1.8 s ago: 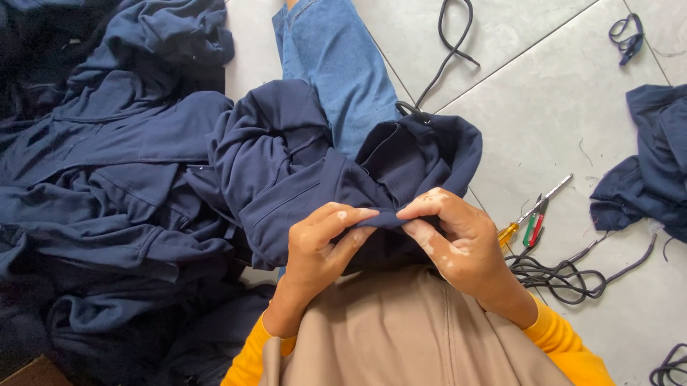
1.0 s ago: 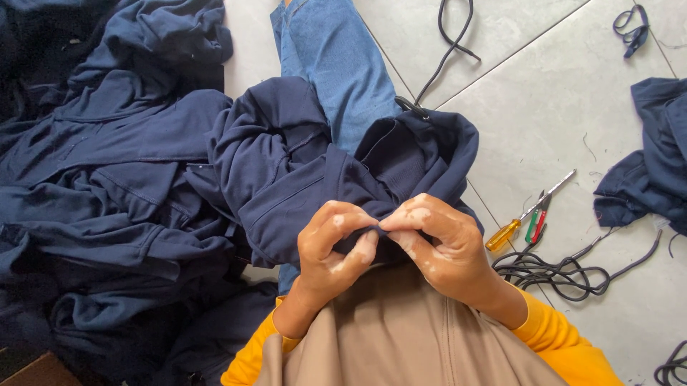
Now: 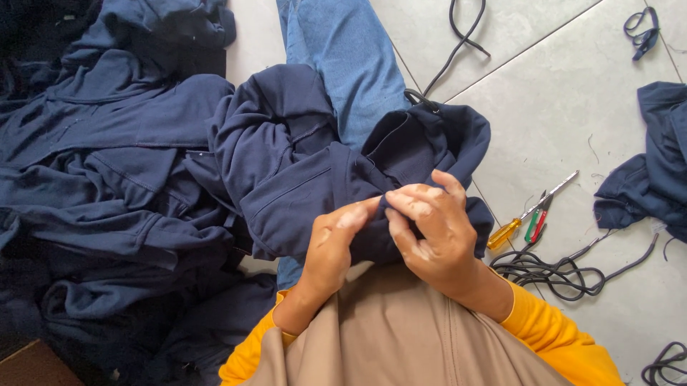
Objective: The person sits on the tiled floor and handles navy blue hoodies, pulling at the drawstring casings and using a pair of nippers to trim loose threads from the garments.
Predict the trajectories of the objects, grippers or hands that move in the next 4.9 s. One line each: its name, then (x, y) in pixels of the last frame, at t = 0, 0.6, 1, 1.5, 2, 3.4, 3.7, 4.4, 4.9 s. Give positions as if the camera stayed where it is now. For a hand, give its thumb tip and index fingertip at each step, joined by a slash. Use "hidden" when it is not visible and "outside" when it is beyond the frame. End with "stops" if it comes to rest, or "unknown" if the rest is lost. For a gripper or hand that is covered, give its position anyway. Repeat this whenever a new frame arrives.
navy blue hoodie: (341, 172) (341, 170) (338, 170) (339, 171) (339, 171) (325, 181) (321, 181) stops
left hand: (364, 206)/(382, 201) (382, 218)/(379, 203) (366, 205)/(379, 201) (364, 205)/(373, 201) (372, 221)/(370, 211) (356, 223)/(352, 216) (347, 218)/(350, 213) (347, 222)/(352, 217) (348, 225)/(352, 208)
right hand: (389, 203)/(389, 196) (400, 196)/(396, 193) (381, 210)/(382, 200) (377, 214)/(379, 205) (389, 209)/(389, 205) (377, 205)/(373, 199) (358, 217)/(359, 207) (368, 209)/(363, 214) (362, 218)/(367, 218)

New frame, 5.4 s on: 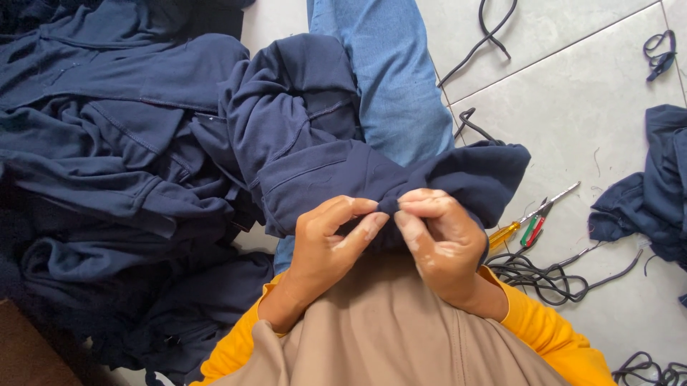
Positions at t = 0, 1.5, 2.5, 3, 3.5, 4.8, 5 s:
navy blue hoodie: (348, 164) (349, 168) (355, 187) (349, 171) stops
left hand: (379, 219)/(376, 208) (368, 213)/(371, 215) (404, 285)/(392, 280) (423, 220)/(420, 199) (419, 216)/(413, 202) (402, 212)/(397, 205) (405, 216)/(399, 209)
right hand: (402, 209)/(407, 208) (410, 214)/(406, 185) (498, 181)/(504, 182) (450, 199)/(461, 202) (438, 205)/(448, 208) (420, 214)/(434, 192) (421, 206)/(427, 203)

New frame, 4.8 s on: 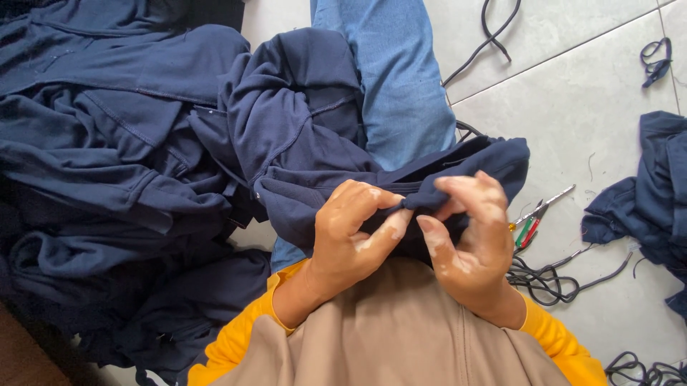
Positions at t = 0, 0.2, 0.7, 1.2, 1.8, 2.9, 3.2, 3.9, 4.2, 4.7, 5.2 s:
left hand: (406, 210)/(402, 202) (410, 214)/(404, 207) (351, 187)/(349, 197) (400, 218)/(397, 208) (399, 222)/(404, 206) (410, 230)/(410, 213) (410, 228)/(415, 215) (297, 148)/(296, 145) (382, 206)/(381, 202) (392, 222)/(390, 218) (394, 223)/(392, 215)
right hand: (426, 212)/(440, 190) (426, 204)/(432, 202) (439, 230)/(447, 233) (431, 211)/(437, 203) (431, 204)/(433, 205) (432, 219)/(438, 216) (419, 229)/(420, 227) (537, 245)/(526, 234) (491, 198)/(493, 175) (413, 225)/(408, 220) (438, 218)/(428, 217)

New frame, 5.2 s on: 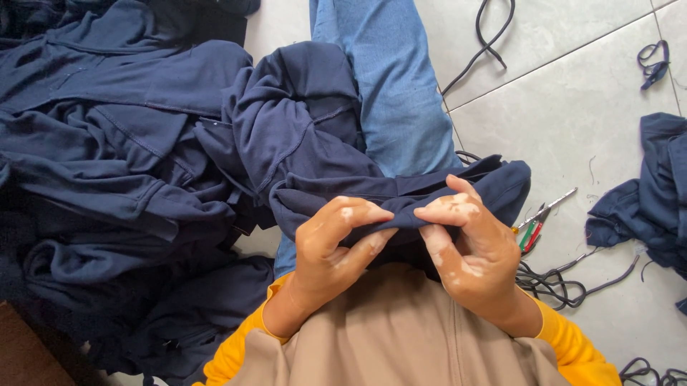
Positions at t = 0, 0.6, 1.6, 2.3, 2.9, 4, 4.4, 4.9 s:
navy blue hoodie: (352, 180) (352, 178) (367, 177) (371, 174) (366, 171) (370, 178) (370, 178) (375, 179)
left hand: (389, 224)/(386, 216) (380, 226)/(382, 223) (390, 265)/(396, 257) (387, 279)/(392, 274) (375, 263)/(368, 265) (390, 277)/(396, 268) (375, 266)/(378, 269) (391, 261)/(394, 249)
right hand: (431, 219)/(422, 217) (420, 230)/(413, 228) (429, 253)/(418, 249) (418, 280)/(410, 274) (414, 269)/(414, 272) (421, 262)/(416, 264) (409, 267)/(403, 268) (422, 256)/(422, 251)

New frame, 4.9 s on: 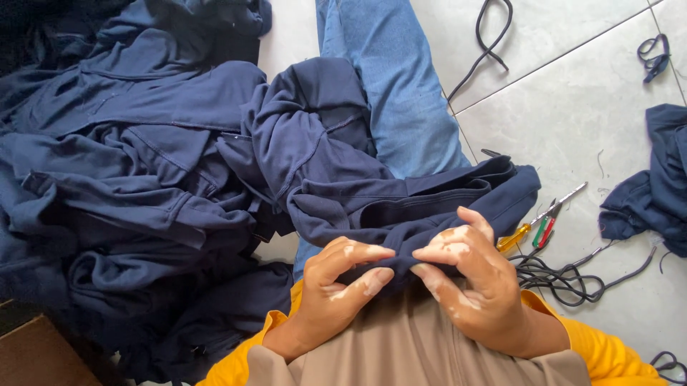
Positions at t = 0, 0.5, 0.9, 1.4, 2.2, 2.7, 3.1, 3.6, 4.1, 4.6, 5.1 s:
navy blue hoodie: (370, 191) (370, 190) (370, 188) (371, 189) (363, 189) (360, 191) (357, 187) (358, 180) (419, 206) (397, 211) (292, 183)
left hand: (389, 270)/(391, 258) (393, 274)/(393, 264) (396, 278)/(392, 268) (395, 272)/(392, 261) (389, 270)/(386, 263) (380, 270)/(370, 275) (379, 251)/(376, 251) (353, 185)/(364, 175) (530, 189)/(526, 196) (271, 342)/(278, 314) (388, 227)/(381, 191)
right hand: (419, 264)/(418, 260) (419, 268)/(413, 267) (412, 269)/(406, 266) (415, 260)/(411, 265) (408, 256)/(404, 264) (408, 266)/(395, 261) (397, 244)/(389, 240) (473, 206)/(466, 200) outside outside (427, 182)/(423, 169)

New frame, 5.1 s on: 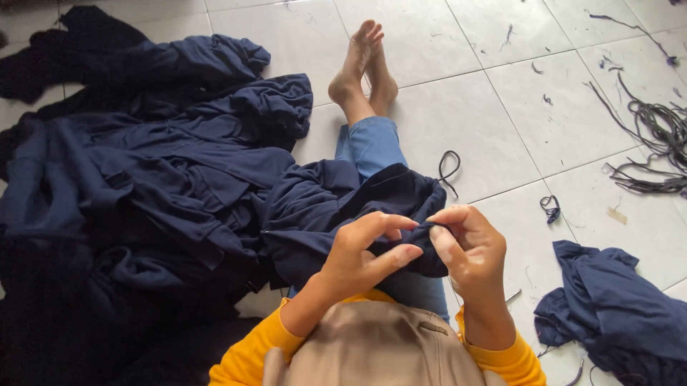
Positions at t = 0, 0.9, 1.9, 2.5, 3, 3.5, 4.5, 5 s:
navy blue hoodie: (349, 212) (353, 215) (353, 218) (356, 217) (356, 217) (349, 238) (367, 221) (364, 217)
left hand: (412, 247)/(412, 220) (406, 256)/(406, 249) (398, 257)/(398, 240) (392, 252)/(391, 248) (362, 233)/(362, 234) (254, 186)/(253, 190) (365, 239)/(366, 230) (359, 234)/(360, 229)
right hand: (435, 226)/(433, 218) (436, 256)/(435, 248) (432, 239)/(427, 234) (422, 244)/(421, 242) (408, 257)/(406, 254) (459, 281)/(466, 286) (388, 244)/(386, 220) (386, 233)/(386, 231)

